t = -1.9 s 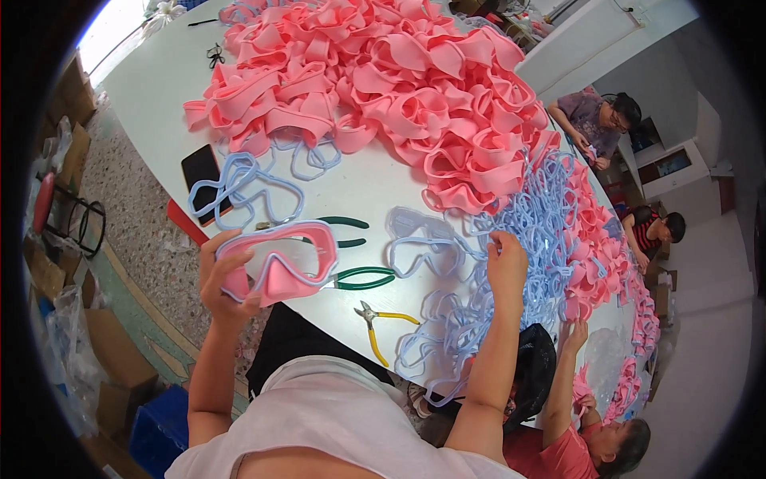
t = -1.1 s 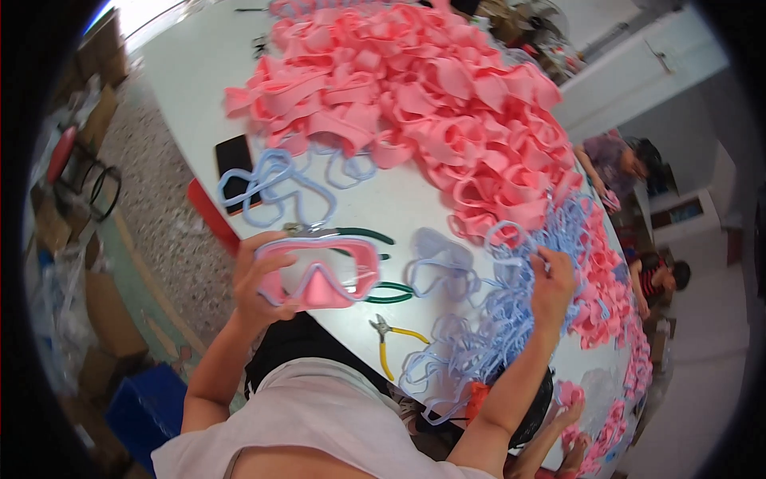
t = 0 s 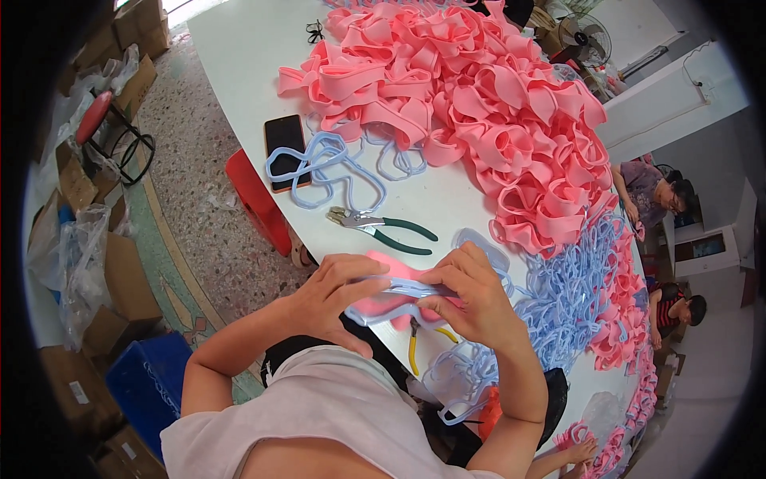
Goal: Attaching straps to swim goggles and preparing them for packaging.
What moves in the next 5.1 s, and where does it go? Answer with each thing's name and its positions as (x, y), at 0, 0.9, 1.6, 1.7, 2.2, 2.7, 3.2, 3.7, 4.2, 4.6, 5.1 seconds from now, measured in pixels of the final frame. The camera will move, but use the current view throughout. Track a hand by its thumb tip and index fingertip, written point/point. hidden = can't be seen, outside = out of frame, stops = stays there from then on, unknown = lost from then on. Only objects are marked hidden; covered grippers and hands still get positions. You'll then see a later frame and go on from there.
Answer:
pink swim mask body with lens: (397, 291) (391, 295) (320, 271) (315, 270) (315, 269) (314, 266) (317, 276) (304, 262) (309, 268) (288, 251) (294, 241)
light blue outer goggle rim: (397, 301) (389, 301) (331, 279) (328, 278) (328, 279) (328, 275) (328, 282) (316, 265) (319, 266) (296, 249) (303, 239)
pliers with dark green handles: (382, 228) (382, 228) (381, 223) (397, 223) (398, 253) (386, 258) (381, 258) (387, 241) (395, 241) (394, 235) (367, 230)
pliers with bright green handles: (406, 284) (406, 284) (406, 284) (406, 284) (406, 284) (406, 284) (406, 284) (406, 284) (406, 284) (406, 284) (388, 280)
left hand: (382, 339)/(387, 290) (377, 304)/(385, 285) (301, 285)/(301, 266) (296, 285)/(294, 265) (303, 288)/(303, 265) (306, 289)/(304, 268) (305, 286)/(306, 270) (289, 268)/(286, 253) (289, 265)/(286, 251) (282, 239)/(277, 228) (274, 219)/(274, 199)
right hand: (423, 303)/(425, 278) (408, 310)/(414, 291) (407, 237)/(403, 216) (420, 237)/(414, 218) (431, 255)/(420, 210) (427, 251)/(410, 191) (419, 242)/(411, 217) (433, 232)/(428, 196) (442, 238)/(440, 222) (428, 246)/(427, 222) (409, 289)/(407, 263)

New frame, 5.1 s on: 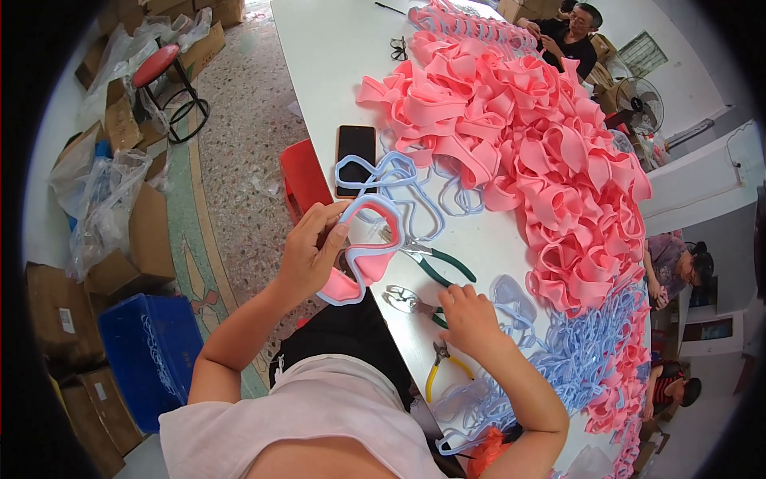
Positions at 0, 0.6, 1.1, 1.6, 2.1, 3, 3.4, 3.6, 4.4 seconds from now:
pink swim mask body with lens: (360, 251) (367, 263) (372, 268) (375, 270) (375, 270) (378, 275) (377, 248) (395, 258) (398, 245)
light blue outer goggle rim: (360, 250) (367, 263) (372, 270) (375, 273) (375, 274) (378, 275) (371, 247) (390, 256) (393, 245)
pliers with bright green handles: (426, 308) (439, 309) (476, 293) (483, 293) (487, 298) (477, 287) (471, 283) (474, 277) (477, 289)
left hand: (347, 226)/(350, 206) (351, 234)/(361, 215) (362, 251)/(371, 226) (366, 260)/(372, 235) (361, 264)/(367, 238) (364, 259)/(366, 237) (349, 216)/(359, 204) (369, 224)/(378, 212) (376, 215)/(382, 207)
right hand: (444, 321)/(449, 296) (457, 320)/(456, 311) (492, 314)/(481, 283) (496, 303)/(498, 289) (492, 295)/(496, 287) (488, 287)/(488, 281) (446, 302)/(442, 291) (420, 282)/(426, 279) (445, 294)/(444, 292)

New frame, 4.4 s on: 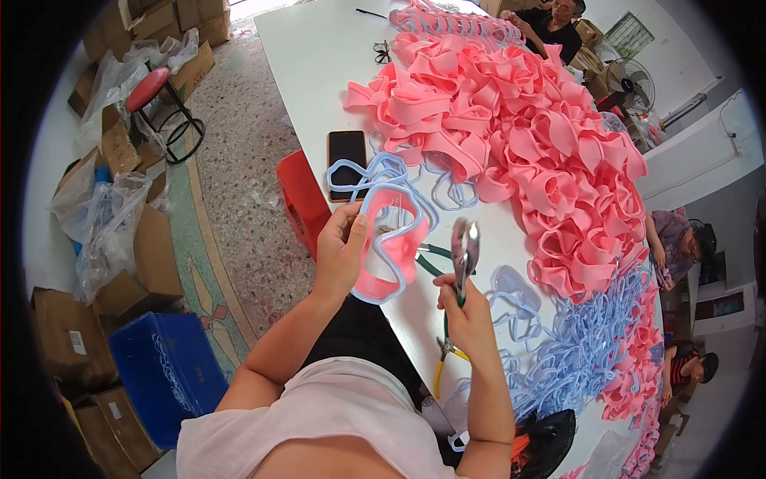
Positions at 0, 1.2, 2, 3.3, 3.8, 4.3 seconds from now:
pink swim mask body with lens: (389, 243) (398, 247) (393, 249) (363, 217) (359, 212) (367, 209)
light blue outer goggle rim: (384, 243) (395, 245) (391, 249) (360, 218) (355, 213) (363, 210)
pliers with bright green handles: (461, 275) (432, 272) (456, 288) (445, 283) (443, 281) (449, 271)
left hand: (365, 216)/(371, 207) (376, 238)/(368, 216) (364, 248)/(355, 220) (331, 208)/(328, 192) (321, 203)/(321, 190) (330, 205)/(320, 191)
right hand: (441, 287)/(440, 285) (448, 299)/(447, 288) (472, 289)/(480, 288) (464, 300)/(464, 288) (463, 301)/(465, 291) (471, 291)/(471, 281)

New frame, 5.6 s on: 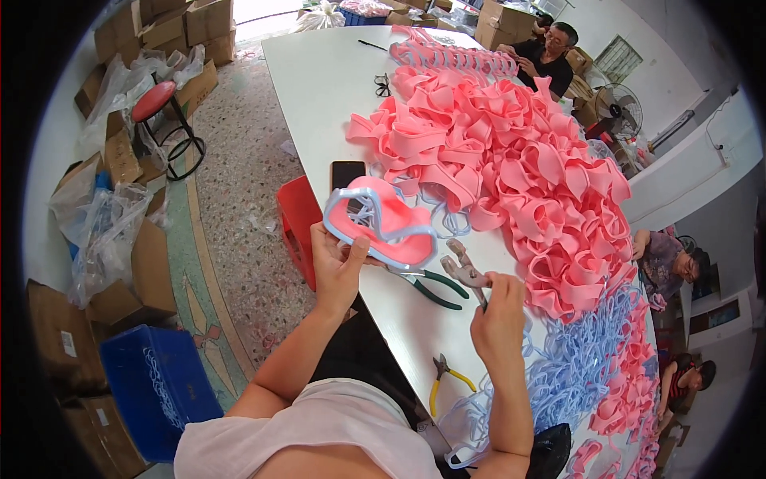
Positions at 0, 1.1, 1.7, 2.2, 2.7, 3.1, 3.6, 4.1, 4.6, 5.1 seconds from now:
pink swim mask body with lens: (381, 224) (365, 237) (399, 270) (413, 272) (441, 269) (496, 237) (487, 238) (491, 239) (490, 259) (496, 273)
light blue outer goggle rim: (378, 229) (363, 238) (397, 270) (413, 270) (439, 268) (496, 236) (484, 239) (488, 238) (490, 258) (493, 278)
pliers with bright green handles: (475, 285) (455, 288) (424, 321) stops
left hand: (360, 231)/(341, 220) (344, 229)/(337, 219) (376, 248)/(377, 229) (411, 253)/(418, 232) (449, 254)/(472, 240) (480, 266)/(495, 245) (481, 271)/(485, 261) (467, 295)/(478, 295) (483, 227)/(479, 192) (471, 276)/(463, 251)
right hand: (481, 305)/(484, 281) (468, 316)/(473, 303) (424, 290)/(434, 282) (469, 284)/(454, 276) (469, 283)/(472, 266) (520, 286)/(523, 273) (505, 292)/(519, 278) (518, 293)/(525, 280) (522, 301)/(524, 286) (534, 292)/(542, 286)

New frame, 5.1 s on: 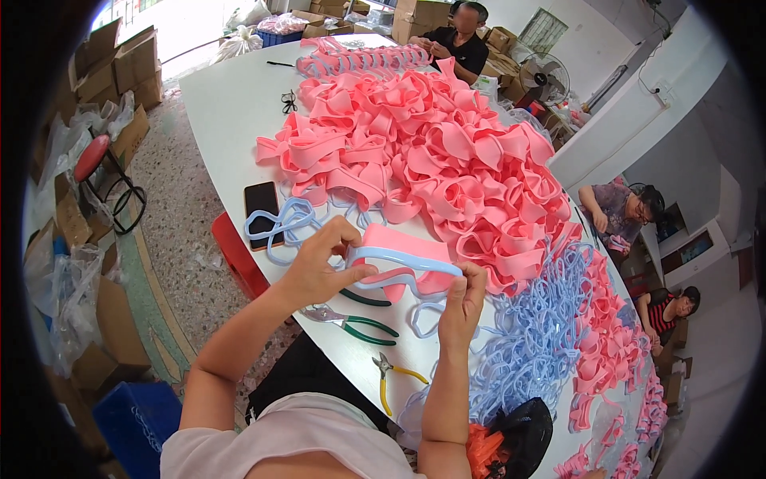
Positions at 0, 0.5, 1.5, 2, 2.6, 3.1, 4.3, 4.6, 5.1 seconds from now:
pink swim mask body with lens: (405, 262) (385, 275) (595, 353) (583, 410) (583, 410) (583, 410) hidden hidden hidden
light blue outer goggle rim: (403, 268) (384, 280) (594, 351) (579, 411) (579, 411) (579, 411) hidden hidden hidden
left hand: (371, 271)/(356, 248) (351, 255)/(335, 260) (314, 245)/(316, 223) (354, 245)/(361, 227) (412, 319)/(417, 292) (400, 360)/(427, 333) outside outside (354, 374)/(376, 385)
right hand: (446, 274)/(456, 266) (423, 271)/(443, 279) (604, 340)/(614, 343) (559, 304)/(573, 295) (454, 382)/(483, 363) (408, 413)/(429, 397) (369, 355)/(373, 337) (355, 322)/(359, 303) (328, 234)/(325, 210)

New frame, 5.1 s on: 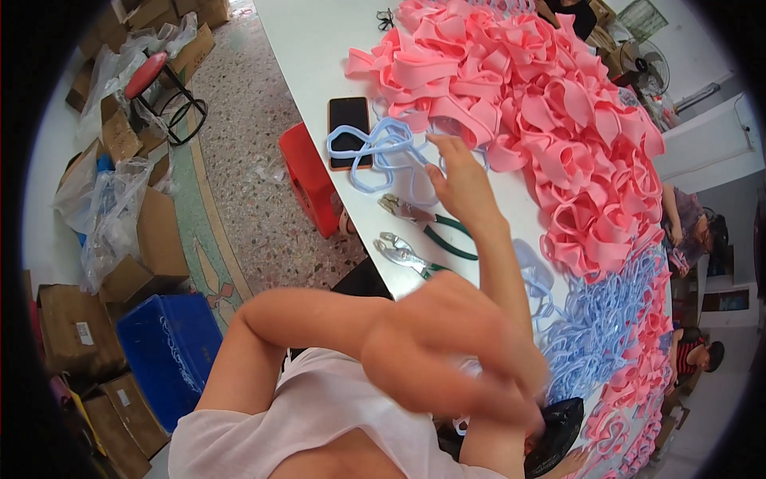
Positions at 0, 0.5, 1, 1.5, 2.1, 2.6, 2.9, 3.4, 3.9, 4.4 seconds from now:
light blue goggle frame: (367, 141) (383, 140) (397, 215) (414, 197) (407, 258) (397, 247) (378, 239) (401, 237) (439, 272) (425, 250)
light blue goggle frame: (395, 170) (395, 170) (406, 156) (403, 165) stops
pink silicone mask skirt: hidden hidden hidden hidden hidden (493, 124) (496, 122) (523, 118) (435, 213) (407, 230)
left hand: (497, 386)/(516, 402) (345, 210)/(363, 199) (403, 161)/(416, 167) (388, 164)/(400, 163) (381, 217)/(388, 241) (347, 208)/(358, 237) (322, 208)/(335, 235) (326, 200)/(345, 229) (386, 227)/(414, 232) (372, 208)/(391, 220)
right hand: (437, 166)/(439, 139) (423, 145)/(419, 131) (450, 184)/(440, 157) (463, 213)/(459, 197) (459, 239)/(463, 243) (486, 144)/(496, 128) (494, 124)/(502, 122) (524, 113)/(532, 117) (468, 226)/(456, 210) (457, 253)/(456, 231)

